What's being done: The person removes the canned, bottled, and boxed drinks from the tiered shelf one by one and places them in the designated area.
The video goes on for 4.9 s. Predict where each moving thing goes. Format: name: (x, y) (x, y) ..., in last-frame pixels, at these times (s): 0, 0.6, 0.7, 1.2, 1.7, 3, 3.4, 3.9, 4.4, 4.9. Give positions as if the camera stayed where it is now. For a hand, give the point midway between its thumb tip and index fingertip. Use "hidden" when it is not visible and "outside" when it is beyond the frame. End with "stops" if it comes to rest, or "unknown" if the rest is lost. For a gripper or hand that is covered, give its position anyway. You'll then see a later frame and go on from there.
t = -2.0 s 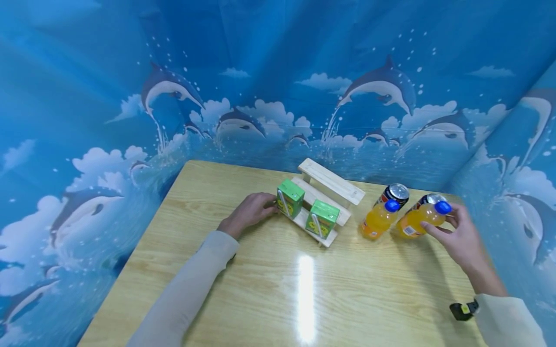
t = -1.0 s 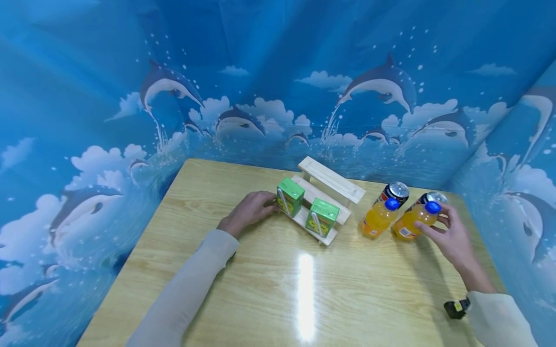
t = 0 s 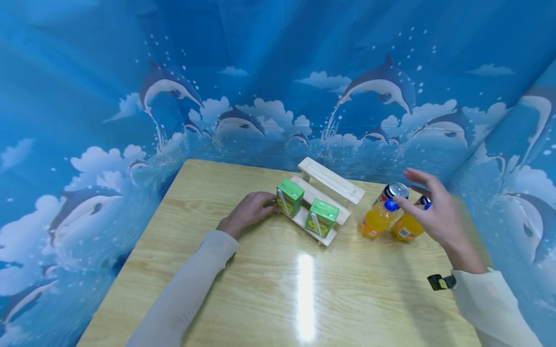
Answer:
green juice box: (321, 218) (321, 218) (321, 218) (321, 218) (321, 217) (340, 222) (355, 233) (367, 241) (369, 245) (368, 246)
right hand: (401, 183) (361, 187) (354, 190) (332, 202) (318, 211) (340, 214) (354, 225) (368, 234) stops

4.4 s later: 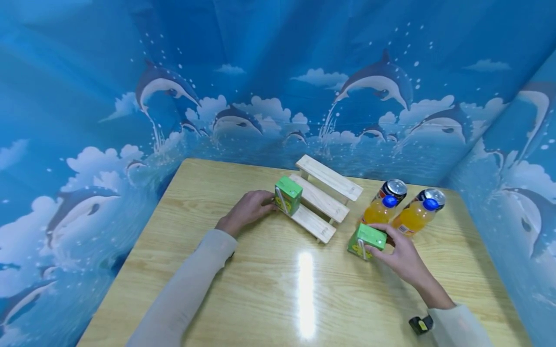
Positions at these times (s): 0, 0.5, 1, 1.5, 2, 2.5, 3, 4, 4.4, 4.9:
green juice box: (288, 196) (288, 196) (288, 196) (288, 196) (288, 196) (288, 196) (288, 195) (293, 193) (310, 190) (332, 192)
right hand: (367, 235) (368, 233) (363, 220) (344, 208) (326, 201) (309, 198) (296, 196) (299, 189) (317, 186) (342, 186)

